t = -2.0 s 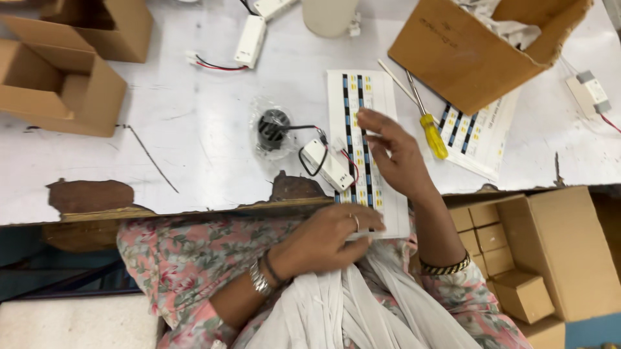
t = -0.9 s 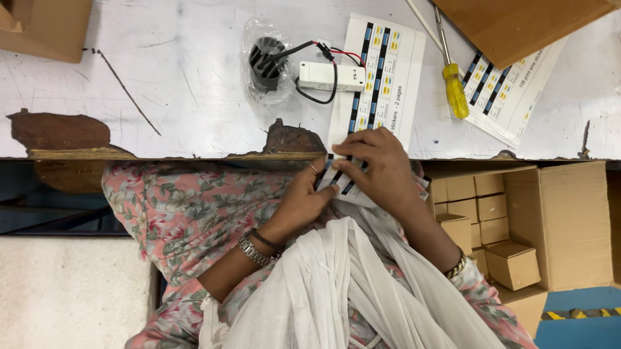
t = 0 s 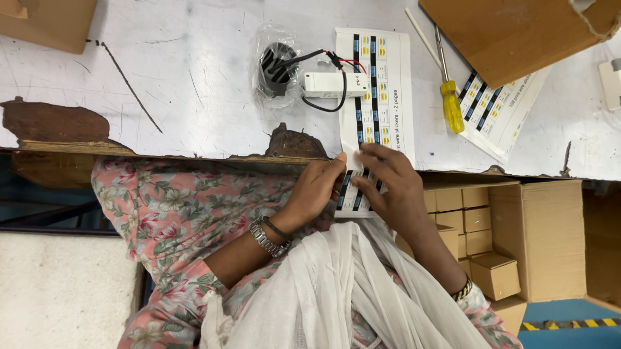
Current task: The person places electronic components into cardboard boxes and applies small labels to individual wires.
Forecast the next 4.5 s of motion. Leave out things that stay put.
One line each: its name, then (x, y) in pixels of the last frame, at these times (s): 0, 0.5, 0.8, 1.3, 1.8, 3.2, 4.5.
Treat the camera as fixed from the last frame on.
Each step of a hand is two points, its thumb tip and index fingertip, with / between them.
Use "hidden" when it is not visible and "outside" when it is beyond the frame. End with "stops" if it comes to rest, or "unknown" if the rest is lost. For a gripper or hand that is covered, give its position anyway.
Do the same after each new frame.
white sheet of wire stickers: (375, 121) (392, 125) (390, 148) stops
bagged spotlight with wired white driver: (278, 66) (278, 66) (278, 66) (299, 85) (313, 96) (326, 90) (326, 92)
small black, blue and white wire label: (347, 186) (402, 214) outside outside (387, 44) (334, 115) (339, 117)
left hand: (342, 157)/(344, 187) (354, 160)/(353, 181) (366, 150)/(345, 168) (320, 112)/(328, 98) (324, 122)/(321, 88) (314, 99)/(333, 92) (323, 113)/(323, 103)
right hand: (353, 180)/(360, 158) (427, 188)/(437, 185) (412, 91)/(500, 17) (341, 112)/(406, 23) (353, 138)/(412, 90) (354, 102)/(363, 101) (349, 103)/(359, 101)

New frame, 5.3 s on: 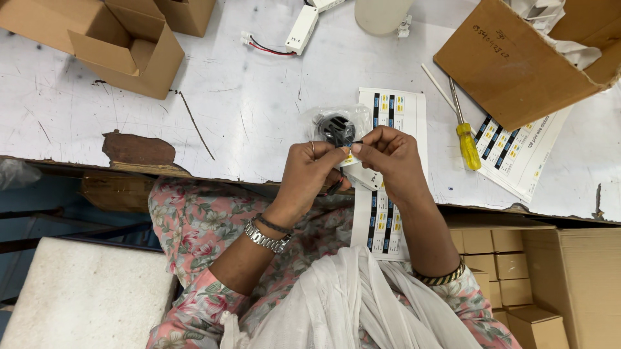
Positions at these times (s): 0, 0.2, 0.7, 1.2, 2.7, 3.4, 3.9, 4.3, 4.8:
bagged spotlight with wired white driver: (337, 131) (337, 132) (337, 132) (337, 133) (327, 143) (317, 137) (320, 40) (306, 16) (329, 41)
small black, blue and white wire label: (348, 155) (348, 159) (349, 159) (353, 160) (318, 152) (296, 139) hidden hidden hidden
left hand: (345, 150)/(346, 165) (344, 151)/(338, 171) (345, 152)/(340, 171) (351, 162)/(358, 160) (323, 138)/(324, 158) (313, 155)/(286, 115) (284, 21)/(284, 12) outside (403, 168)/(413, 137)
right hand: (355, 147)/(363, 148) (355, 149)/(362, 151) (355, 149)/(363, 152) (363, 151)/(366, 150) (332, 152)/(320, 138) (311, 120)/(303, 111) (402, 135)/(405, 125) (489, 190)/(494, 184) (541, 309)/(551, 307)

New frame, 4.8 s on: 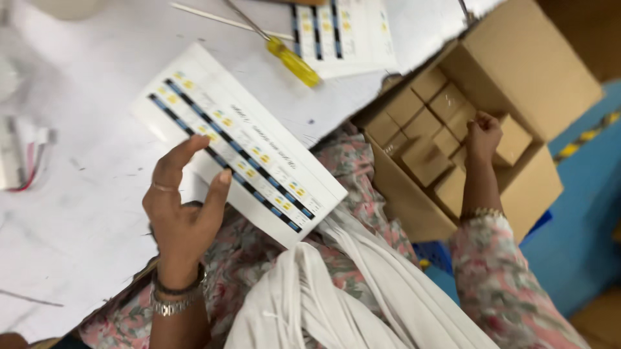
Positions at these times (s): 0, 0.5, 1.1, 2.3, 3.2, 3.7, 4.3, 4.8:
white sheet of wire stickers: (238, 147) (222, 126) (263, 184) stops
small brown cardboard box: (511, 141) (521, 144) (376, 236) outside (187, 280) (211, 213) (161, 300) (166, 275)
bagged spotlight with wired white driver: hidden hidden hidden hidden hidden (217, 179) (199, 258) (194, 255)
left hand: (228, 172)/(202, 138) (241, 168)/(211, 134) (219, 247)/(169, 221) (170, 281)/(124, 262) (211, 210)/(172, 218) (227, 204)/(191, 195) (180, 276)/(130, 247) (172, 255)/(117, 230)
right hand: (473, 120)/(480, 112) (492, 134)/(539, 131) (380, 225)/(355, 148) (173, 255)/(126, 263) (231, 237)/(153, 225) (162, 129)/(128, 113) (112, 216)/(51, 227) (187, 241)/(132, 217)

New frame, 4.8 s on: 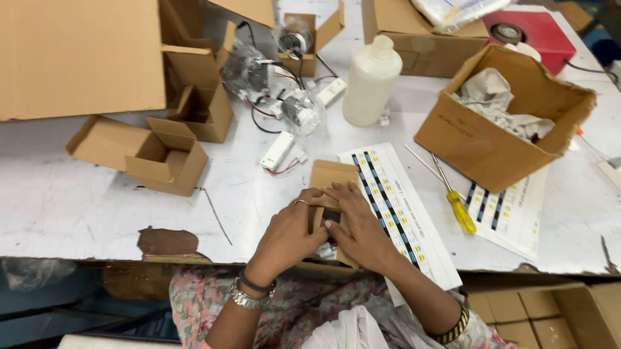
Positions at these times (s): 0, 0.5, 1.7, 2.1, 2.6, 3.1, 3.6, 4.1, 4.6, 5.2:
small brown cardboard box: (333, 223) (327, 235) (330, 231) (332, 232) (340, 234) (249, 172) stops
bagged spotlight with wired white driver: (328, 238) (327, 231) (325, 229) (322, 229) (334, 208) (320, 212) (300, 202) (268, 199) (283, 209) (268, 207)
left hand: (324, 225)/(315, 191) (288, 226)/(289, 206) (330, 268)/(298, 204) (332, 267)/(299, 205) (336, 266)/(304, 209) (329, 263)/(305, 201) (301, 221)/(291, 210) (263, 221)/(255, 212) (279, 229)/(262, 197) (255, 226)/(258, 206)
right hand: (332, 226)/(329, 191) (371, 216)/(368, 195) (332, 241)/(332, 222) (326, 254)/(314, 238) (394, 158)/(386, 157) (340, 172)/(330, 167) (382, 173)/(370, 166) (381, 208)/(361, 192) (315, 205)/(327, 173) (299, 255)/(280, 241)

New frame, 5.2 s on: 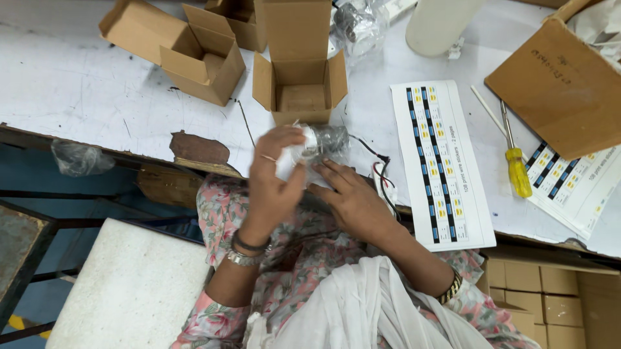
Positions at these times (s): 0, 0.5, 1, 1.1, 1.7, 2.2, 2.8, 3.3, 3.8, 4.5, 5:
white sheet of wire stickers: (441, 165) (437, 161) (432, 156) (427, 161) (463, 221) (403, 264) (380, 263) (393, 261) (422, 251) (553, 277) (578, 305)
bagged spotlight with wired white driver: (312, 145) (299, 150) stops
left hand: (294, 165)/(300, 143) (361, 221)/(371, 214) (402, 238)/(404, 200) (399, 238)/(404, 209) (407, 282)/(430, 271) (433, 221)/(429, 208) (373, 246)/(357, 216) (373, 233)/(379, 186) (378, 225)/(382, 187) (416, 237)/(437, 213) (425, 248)/(450, 229)
right hand: (333, 202)/(316, 185) (455, 206)/(445, 201) (454, 214)/(468, 192) (458, 214)/(469, 194) (502, 180)/(520, 155) unknown

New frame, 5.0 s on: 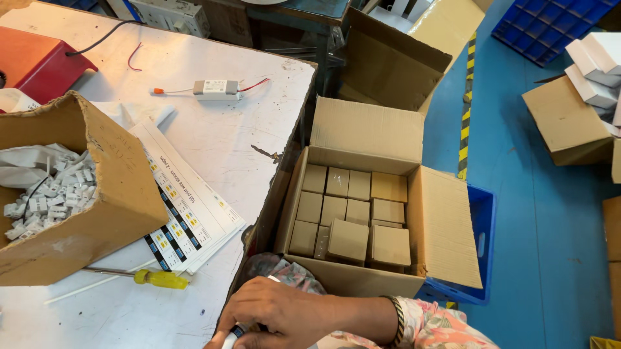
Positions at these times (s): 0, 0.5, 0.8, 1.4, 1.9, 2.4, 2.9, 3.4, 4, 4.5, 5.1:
white sheet of wire stickers: (238, 334) (249, 331) (247, 337) (281, 338) outside outside outside outside (178, 324) (203, 321) (203, 321)
left hand: (240, 335)/(219, 310) (241, 347)/(224, 318) (246, 341)/(230, 311) outside/(212, 326) outside outside outside outside outside outside outside
right hand: (236, 348)/(228, 337) outside/(231, 336) outside/(226, 342) (238, 340)/(220, 332) outside/(158, 344) (188, 337)/(153, 338) outside outside outside outside outside

